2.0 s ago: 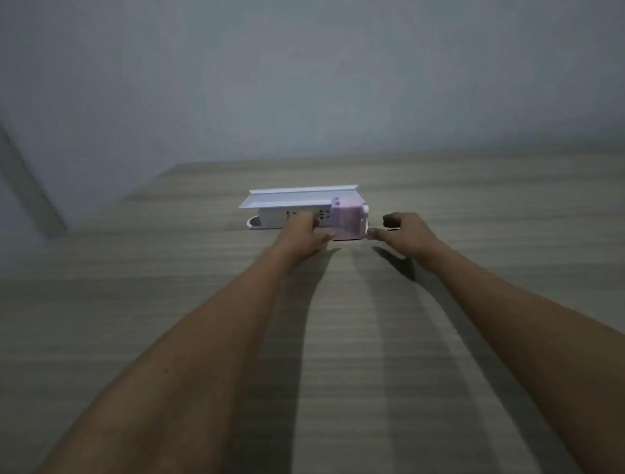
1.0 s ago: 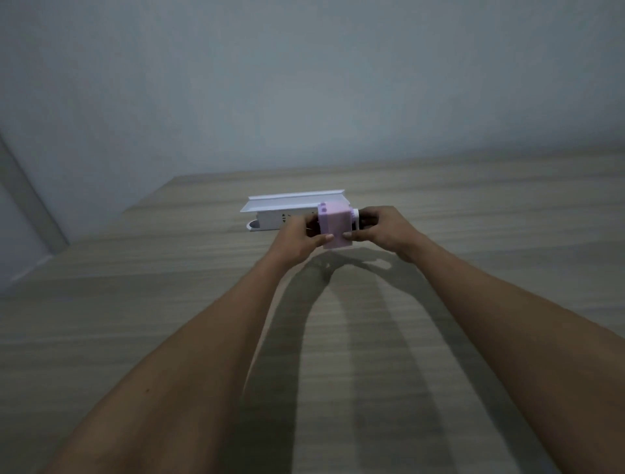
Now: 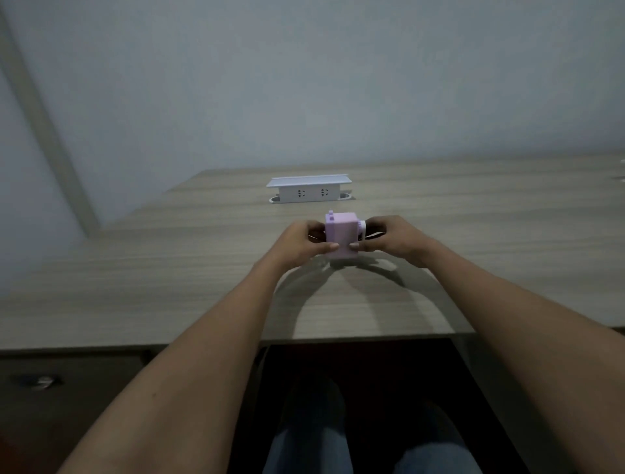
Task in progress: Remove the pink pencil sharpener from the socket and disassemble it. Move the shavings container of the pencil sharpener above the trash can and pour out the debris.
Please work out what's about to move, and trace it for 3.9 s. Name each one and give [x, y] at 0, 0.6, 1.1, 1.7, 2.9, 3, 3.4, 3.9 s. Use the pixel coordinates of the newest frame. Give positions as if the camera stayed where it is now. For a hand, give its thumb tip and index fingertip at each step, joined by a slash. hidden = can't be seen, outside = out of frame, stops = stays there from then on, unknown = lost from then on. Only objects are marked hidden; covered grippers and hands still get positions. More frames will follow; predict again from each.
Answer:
pink shavings container: [339, 251] [339, 259] [338, 260] [302, 248] [521, 190] [562, 200] outside outside
left hand: [335, 249]/[331, 234] [339, 262]/[334, 236] [332, 268]/[329, 243] [297, 260]/[286, 237] [506, 204]/[500, 191] [547, 215]/[540, 201] outside outside
right hand: [356, 250]/[355, 236] [355, 257]/[352, 233] [354, 260]/[348, 244] [354, 260]/[351, 244] [542, 203]/[533, 186] [589, 213]/[577, 196] outside outside

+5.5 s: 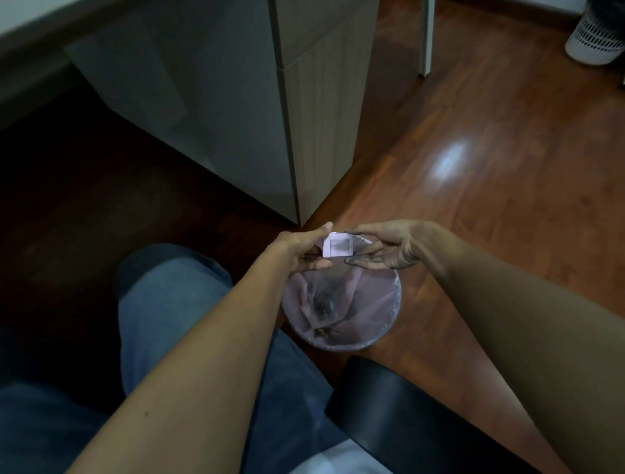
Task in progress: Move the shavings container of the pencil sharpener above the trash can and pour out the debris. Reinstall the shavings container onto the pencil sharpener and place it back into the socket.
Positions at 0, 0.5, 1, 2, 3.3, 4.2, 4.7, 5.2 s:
pink shavings container: [338, 245] [330, 230] [326, 145] hidden outside outside outside outside
left hand: [336, 223]/[326, 244] [324, 238]/[319, 227] [318, 176]/[308, 139] unknown

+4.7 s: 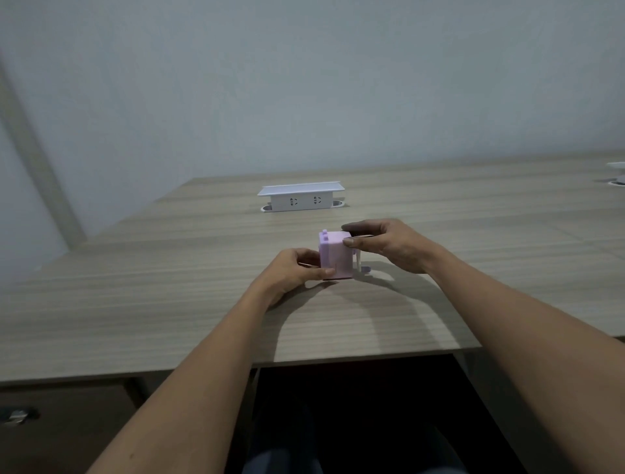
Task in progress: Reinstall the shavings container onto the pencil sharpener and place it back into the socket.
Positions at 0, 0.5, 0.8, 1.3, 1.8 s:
pink pencil sharpener: [337, 252] [337, 239] [331, 206] [328, 190] [327, 192]
pink shavings container: [333, 271] [334, 260] [329, 229] [328, 210] [326, 210]
left hand: [335, 272]/[328, 259] [334, 259]/[331, 244] [325, 227]/[324, 215] [325, 207]/[324, 199] [324, 207]/[322, 203]
right hand: [350, 243]/[345, 229] [349, 255]/[341, 242] [342, 224]/[339, 212] [336, 205]/[335, 196] [334, 205]/[333, 198]

